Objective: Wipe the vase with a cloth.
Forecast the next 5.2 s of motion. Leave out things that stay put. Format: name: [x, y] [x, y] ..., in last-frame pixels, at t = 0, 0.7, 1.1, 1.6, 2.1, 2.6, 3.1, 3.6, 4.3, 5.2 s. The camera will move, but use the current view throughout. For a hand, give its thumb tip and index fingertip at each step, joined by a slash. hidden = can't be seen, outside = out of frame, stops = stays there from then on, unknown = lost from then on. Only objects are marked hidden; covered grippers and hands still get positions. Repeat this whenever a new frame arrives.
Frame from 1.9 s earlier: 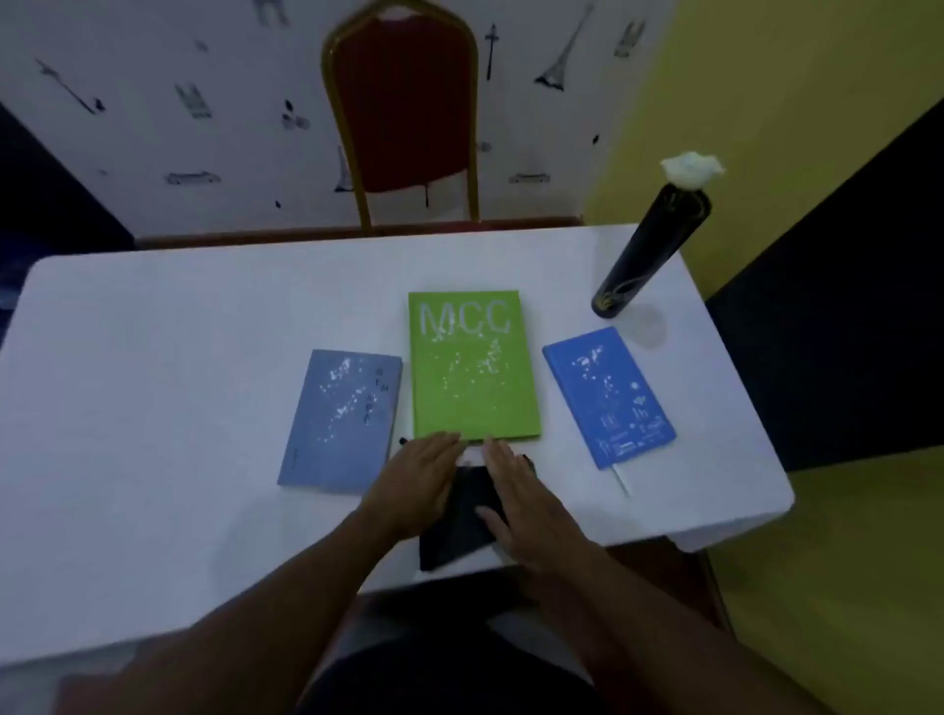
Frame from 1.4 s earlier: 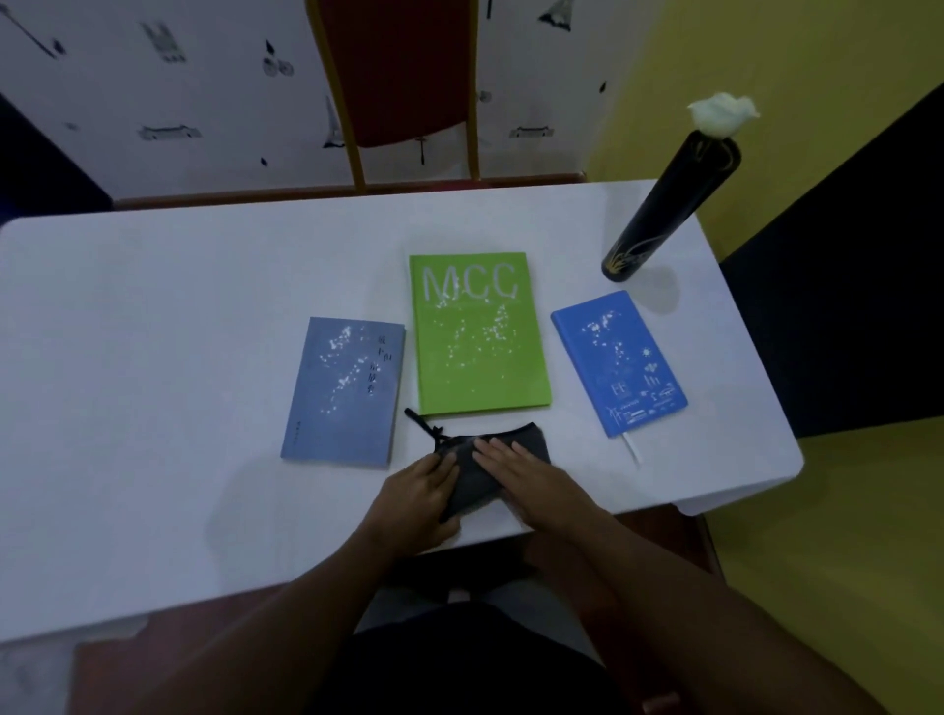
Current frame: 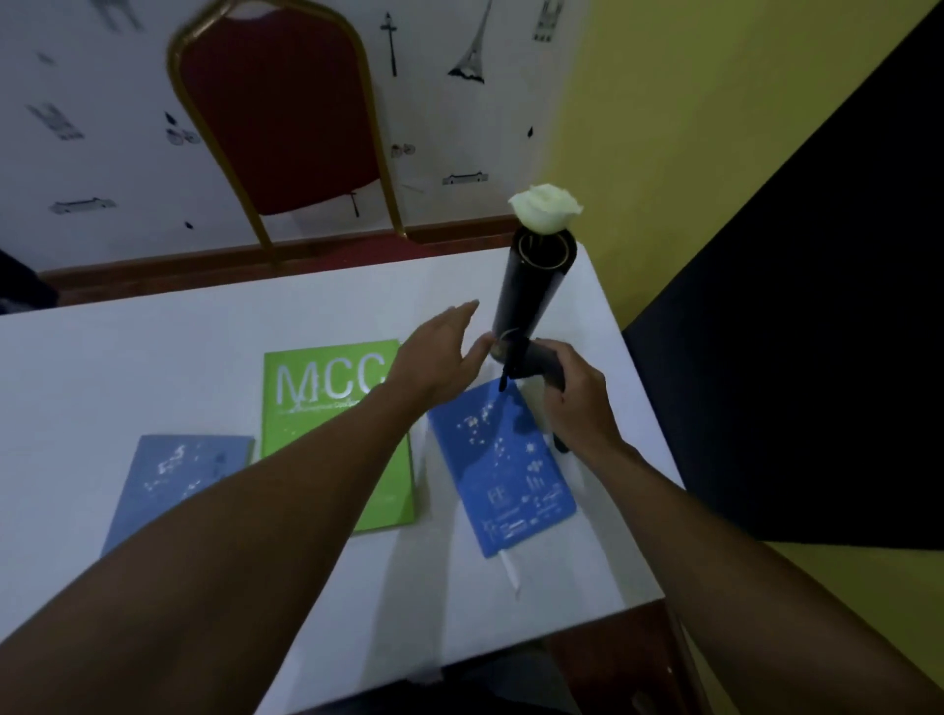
dark gray cloth: [543, 374] [571, 283] [450, 382] [434, 322] [467, 227] [457, 340] [459, 384] [478, 224] [479, 224] [485, 246]
black vase with white rose: [528, 292] [481, 311] [433, 276] [426, 290] [451, 297] [441, 285] [445, 281] [459, 303] [459, 290] [465, 288]
left hand: [490, 333]/[472, 296] [509, 297]/[482, 265] [433, 235]/[421, 242] [409, 226]/[448, 248] [420, 226]/[466, 235] [439, 213]/[460, 239] [465, 212]/[445, 223] [447, 244]/[485, 247] [444, 224]/[475, 229] [445, 207]/[491, 217]
right hand: [553, 374]/[537, 346] [570, 271]/[573, 266] [459, 413]/[459, 352] [444, 353]/[438, 283] [473, 264]/[488, 180] [465, 365]/[460, 295] [473, 399]/[477, 336] [496, 268]/[507, 169] [500, 263]/[503, 168] [492, 299]/[498, 205]

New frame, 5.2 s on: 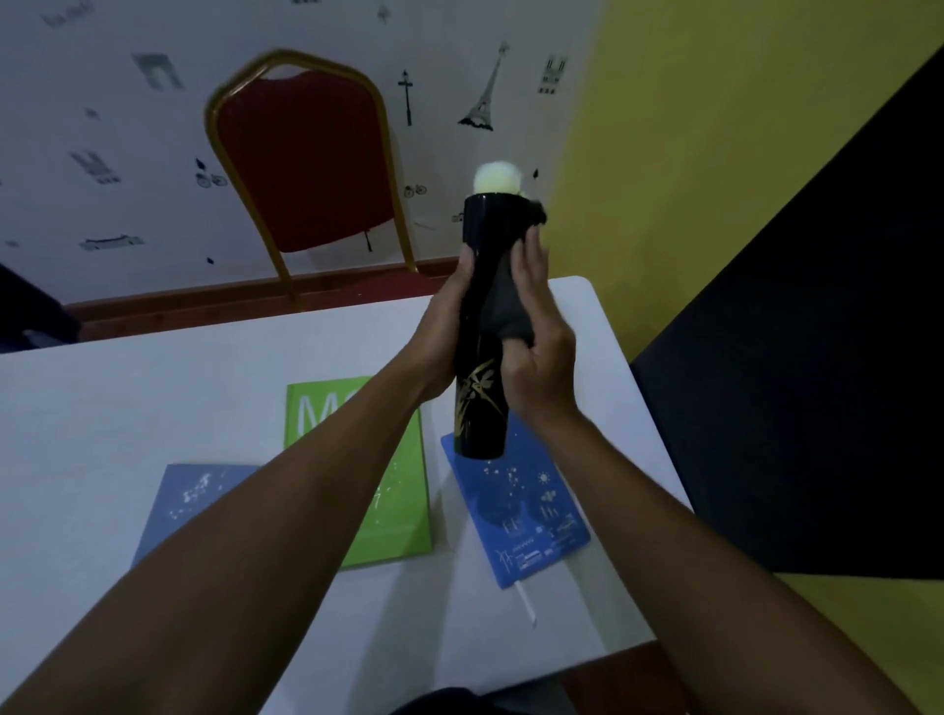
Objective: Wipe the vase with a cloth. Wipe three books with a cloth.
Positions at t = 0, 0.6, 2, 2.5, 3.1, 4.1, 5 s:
dark gray cloth: [506, 289] [562, 276] [639, 506] [645, 499] [627, 519] [518, 449] [537, 521]
black vase with white rose: [485, 326] [511, 335] [651, 376] [654, 377] [686, 382] stops
left hand: [469, 253]/[509, 260] [510, 271]/[540, 279] [674, 416]/[659, 371] [657, 419]/[646, 376] [537, 457]/[512, 419] [498, 532]/[451, 436] [501, 533]/[451, 437]
right hand: [512, 336]/[517, 252] [557, 319]/[594, 231] [624, 527]/[633, 470] [632, 514]/[647, 471] [626, 541]/[630, 489] [494, 466]/[478, 439] [523, 549]/[499, 520]

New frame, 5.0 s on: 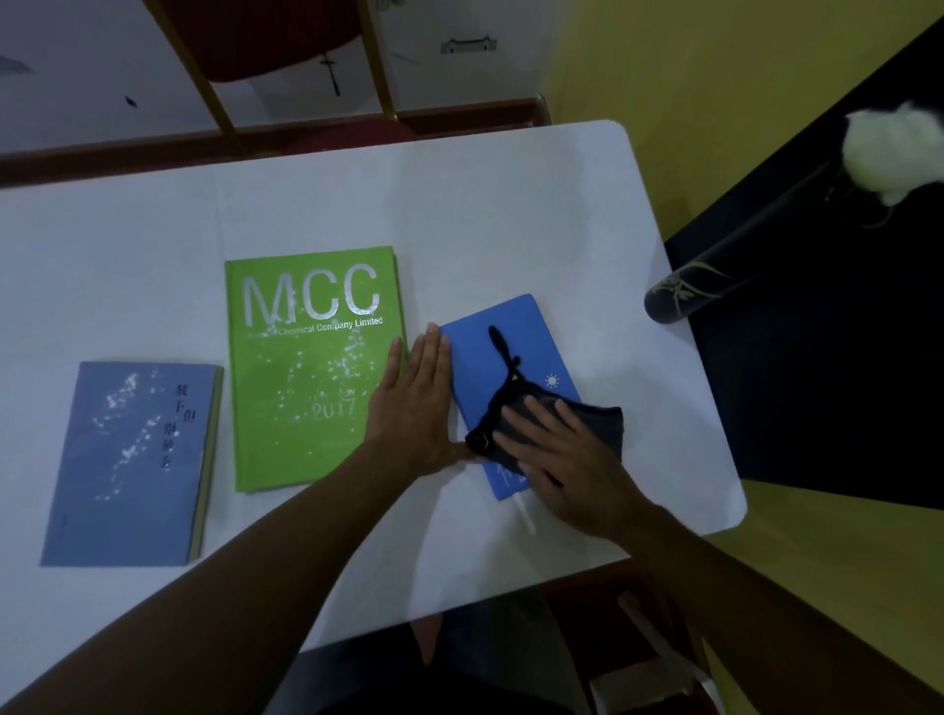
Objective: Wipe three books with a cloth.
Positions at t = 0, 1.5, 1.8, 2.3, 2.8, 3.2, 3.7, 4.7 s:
dark gray cloth: [541, 429] [491, 406] [398, 308] [304, 325] [334, 300] [321, 380] [331, 419] [331, 310]
left hand: [499, 444]/[440, 331] [418, 404]/[390, 311] [275, 409]/[228, 323] [263, 457]/[221, 333] [247, 477]/[224, 332] stops
right hand: [524, 460]/[497, 427] [504, 413]/[501, 376] [408, 286]/[405, 259] [264, 352]/[260, 329] [315, 310]/[299, 295] [293, 413]/[273, 375] [311, 448]/[280, 419] [292, 326]/[291, 285]

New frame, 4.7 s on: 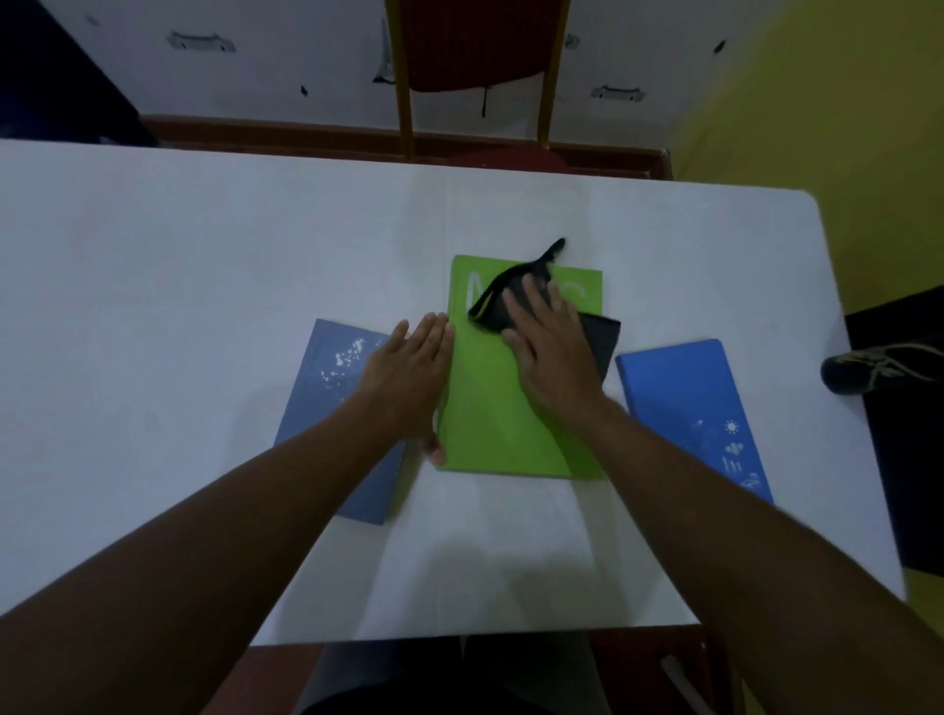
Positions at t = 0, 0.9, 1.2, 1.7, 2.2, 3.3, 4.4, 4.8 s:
dark gray cloth: [544, 318] [368, 370] [375, 362] [348, 415] [350, 431] [356, 458] [480, 527] [523, 496]
left hand: [446, 457]/[448, 317] [369, 514]/[276, 426] [368, 514]/[274, 425] [365, 513]/[271, 431] [348, 520]/[273, 433] [356, 533]/[270, 428] [446, 555]/[464, 484] [487, 546]/[509, 493]
right hand: [508, 325]/[510, 288] [334, 371]/[331, 340] [370, 378]/[343, 347] [340, 447]/[309, 411] [354, 477]/[322, 453] [363, 491]/[324, 462] [495, 542]/[467, 514] [590, 539]/[555, 493]

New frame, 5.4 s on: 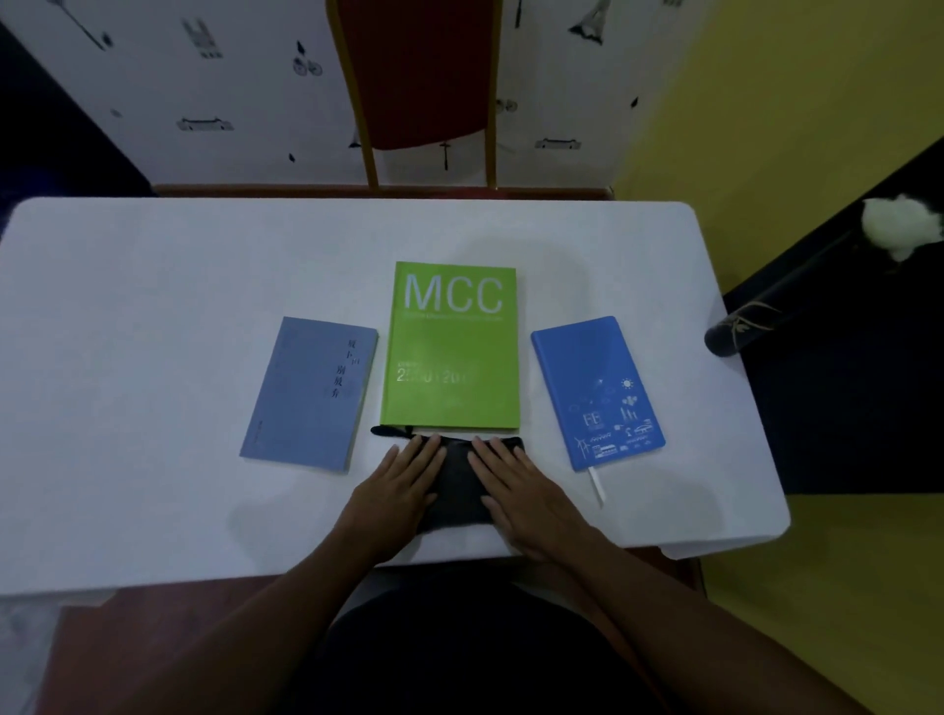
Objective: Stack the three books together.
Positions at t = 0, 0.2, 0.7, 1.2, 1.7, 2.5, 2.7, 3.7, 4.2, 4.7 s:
bright blue notebook with ribbon bookmark: [597, 392] [597, 392] [597, 392] [595, 384] [532, 349] [443, 344] [440, 345] [436, 343] [436, 343] [442, 324]
gray-blue book: [311, 394] [311, 394] [311, 394] [311, 394] [311, 394] [311, 394] [311, 394] [346, 347] [431, 340] [442, 342]
left hand: [431, 493]/[433, 455] [445, 484]/[444, 454] [564, 411]/[560, 370] [612, 387]/[555, 354] [489, 348]/[482, 324] [401, 352]/[397, 337] [391, 359]/[390, 325] [293, 324]/[312, 331] [398, 330]/[397, 307] [399, 316]/[381, 311]
right hand: [485, 496]/[475, 450] [490, 490]/[478, 448] [608, 408]/[607, 372] [620, 400]/[631, 367] [557, 353]/[580, 332] [459, 358]/[477, 348] [460, 359]/[479, 338] [366, 343]/[383, 323] [456, 338]/[472, 326] [471, 330]/[518, 325]

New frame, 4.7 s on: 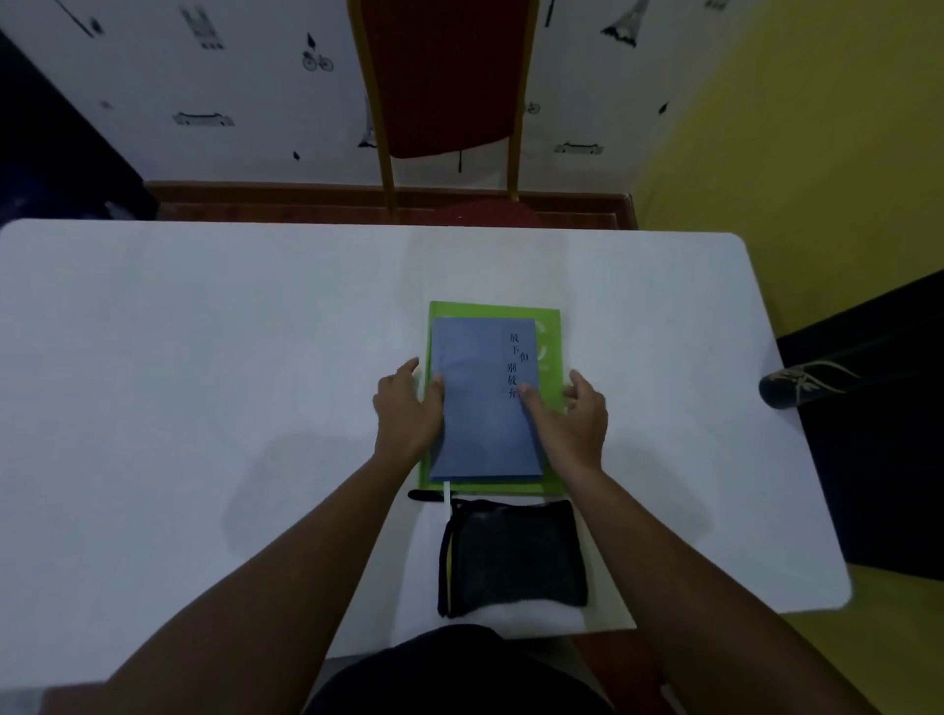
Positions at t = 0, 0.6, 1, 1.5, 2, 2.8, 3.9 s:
bright blue notebook with ribbon bookmark: [492, 386] [505, 363] [514, 345] [519, 365] [516, 367] hidden hidden
green MCC book: [493, 397] [507, 384] [530, 318] [529, 341] [528, 346] [643, 393] [705, 429]
gray-blue book: [485, 397] [508, 387] [509, 361] [515, 384] [511, 386] [644, 407] [710, 445]
left hand: [442, 373]/[417, 360] [501, 366]/[448, 349] [471, 369]/[452, 309] [472, 393]/[454, 334] [464, 396]/[450, 336] [617, 383]/[597, 391] [688, 422]/[656, 435]
right hand: [520, 387]/[566, 376] [543, 379]/[542, 394] [552, 379]/[587, 331] [547, 403]/[586, 351] [547, 404]/[586, 352] [695, 403]/[701, 389] [768, 428]/[782, 413]

